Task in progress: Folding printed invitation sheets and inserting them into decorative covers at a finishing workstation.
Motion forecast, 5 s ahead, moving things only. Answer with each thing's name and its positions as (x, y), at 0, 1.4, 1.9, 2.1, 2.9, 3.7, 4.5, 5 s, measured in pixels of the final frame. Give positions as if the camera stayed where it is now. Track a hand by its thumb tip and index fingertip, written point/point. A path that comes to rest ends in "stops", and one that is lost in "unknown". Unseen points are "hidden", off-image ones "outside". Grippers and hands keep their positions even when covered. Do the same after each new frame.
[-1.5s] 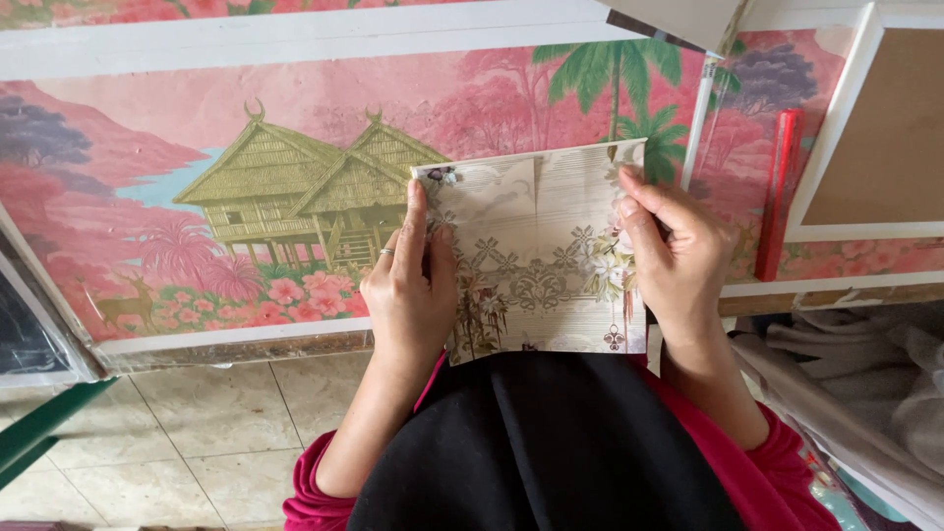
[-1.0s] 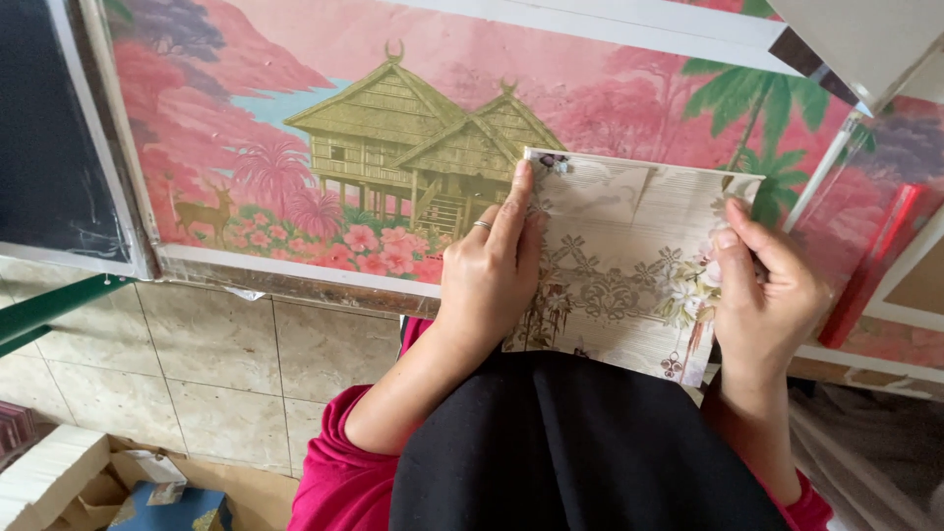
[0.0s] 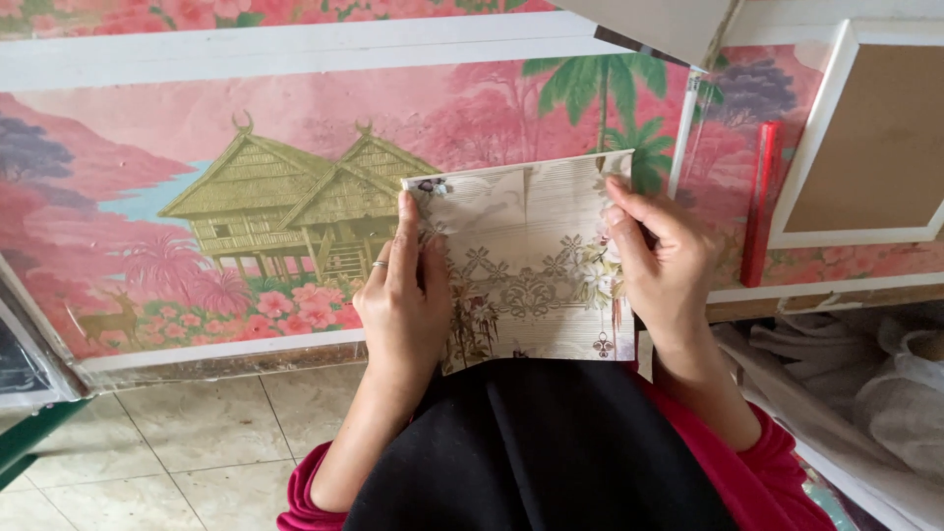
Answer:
floral gatefold invitation sheet: (524, 265) (531, 260) (533, 265) (521, 250) (546, 291) (541, 290) (560, 353) (549, 305)
left hand: (434, 242)/(411, 197) (441, 243)/(408, 202) (443, 249)/(418, 199) (438, 244)/(417, 204) (501, 333)/(466, 299) (552, 354)/(566, 325) (582, 488)/(606, 425) (459, 300)/(439, 266)
right hand: (615, 204)/(610, 183) (611, 209)/(608, 194) (636, 243)/(634, 208) (690, 240)/(683, 214) (658, 319)/(666, 285) (633, 354)/(650, 320) (678, 341)/(726, 285) (638, 271)/(685, 222)

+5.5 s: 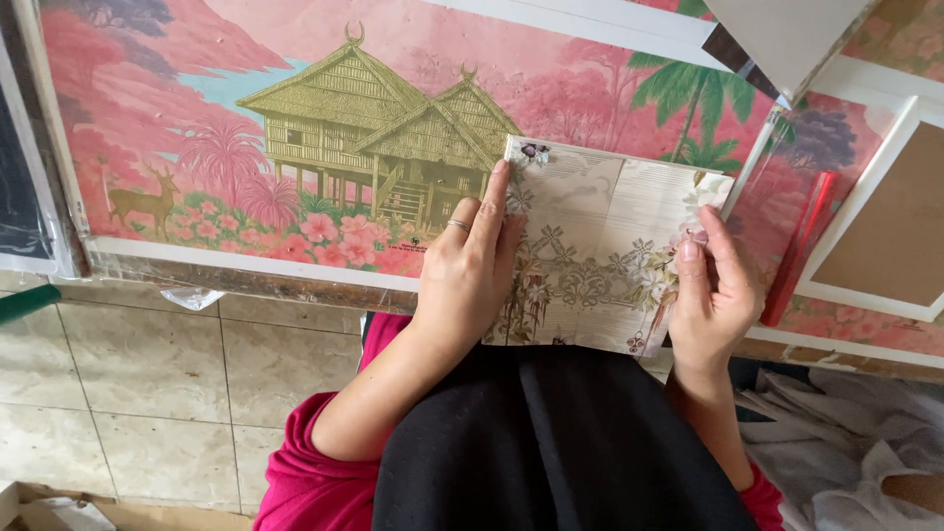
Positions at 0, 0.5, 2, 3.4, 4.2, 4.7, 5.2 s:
right hand: (682, 242)/(702, 213) (686, 235)/(701, 206) (708, 231)/(707, 206) (695, 237)/(693, 209) (692, 234)/(688, 210) stops

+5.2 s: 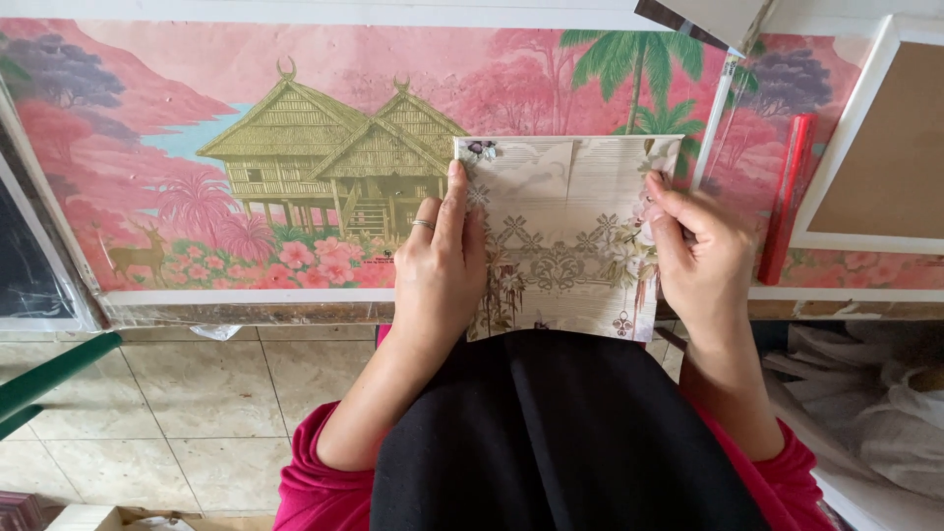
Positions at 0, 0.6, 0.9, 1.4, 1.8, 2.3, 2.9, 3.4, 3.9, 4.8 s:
floral gatefold invitation sheet: (563, 236) (565, 236) (566, 236) (562, 235) (564, 269) (570, 246) (569, 253) (559, 246) (540, 251) (543, 271)
red creasing stick: (786, 199) (786, 199) (786, 199) (786, 199) (786, 199) (752, 144) (648, 126) (607, 209) (519, 65) (738, 248)
left hand: (474, 212)/(462, 165) (474, 213)/(462, 165) (475, 216)/(463, 168) (484, 217)/(461, 179) (523, 279)/(536, 237) (603, 343)/(613, 289) (601, 348)/(607, 297) (576, 354)/(599, 331) (567, 358)/(585, 333) (429, 363)/(428, 378)
right hand: (654, 201)/(643, 178) (655, 199)/(644, 178) (657, 202)/(647, 179) (641, 230)/(655, 189) (621, 306)/(645, 277) (766, 231)/(790, 206) (704, 205)/(682, 182) (612, 290)/(597, 273) (488, 144)/(440, 136) (667, 326)/(693, 326)

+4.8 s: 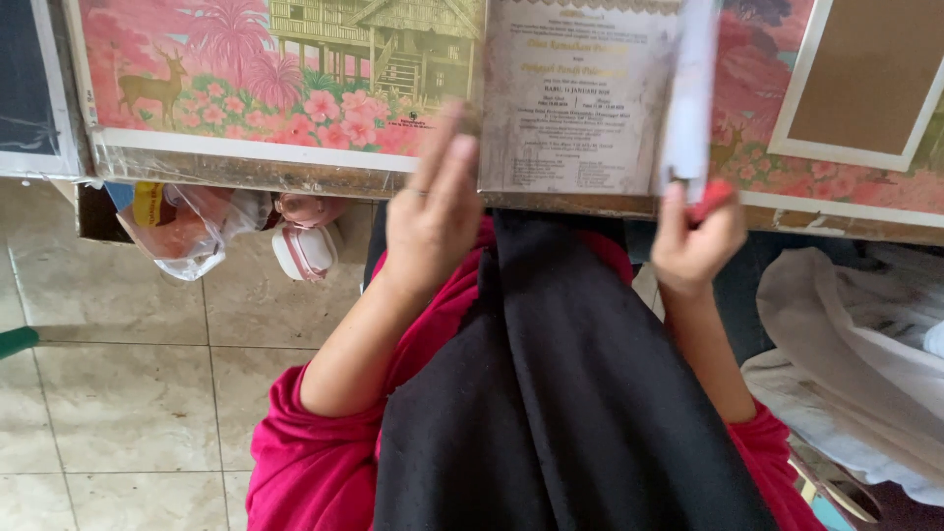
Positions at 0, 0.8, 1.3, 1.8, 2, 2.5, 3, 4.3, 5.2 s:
floral gatefold invitation sheet: (575, 91) (563, 106) (562, 99) (571, 103) (582, 102) (575, 100) (581, 93) (581, 92) (666, 122)
red creasing stick: (712, 199) hidden hidden hidden (512, 163) (669, 151) (669, 151) (677, 149) (712, 150)
left hand: (463, 177)/(478, 140) (477, 137)/(483, 84) (471, 119)/(474, 68) (476, 123)/(484, 72) (477, 125)/(483, 73) (651, 265)/(651, 256) (477, 50)/(508, 56) outside (330, 129)/(339, 97)
right hand: (674, 193)/(698, 188) (686, 51)/(677, 66) (549, 45)/(543, 68) (668, 71)/(661, 88) (537, 186)/(542, 149) (687, 175)/(696, 150) (686, 174)/(701, 146) (687, 174)/(703, 141) (713, 172)/(731, 147)

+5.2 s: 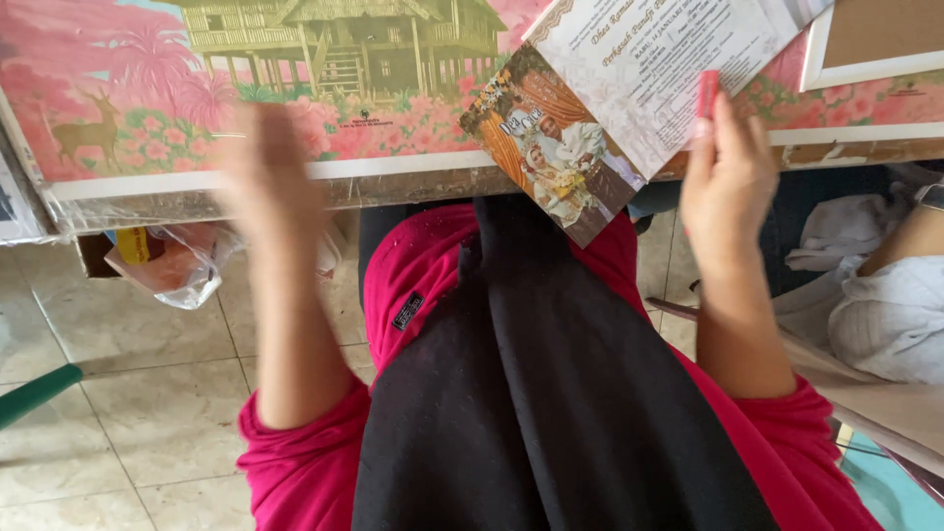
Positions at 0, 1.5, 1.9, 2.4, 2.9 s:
floral gatefold invitation sheet: (649, 74) (560, 35) (502, 79) (479, 96) (480, 97)
red creasing stick: (708, 94) (419, 84) outside outside outside
left hand: (282, 149)/(283, 113) (436, 193)/(401, 235) (357, 186)/(363, 217) (365, 177)/(365, 144) (473, 170)/(429, 101)
right hand: (709, 123)/(726, 92) (458, 74)/(462, 78) outside (713, 13)/outside (532, 102)/(537, 44)

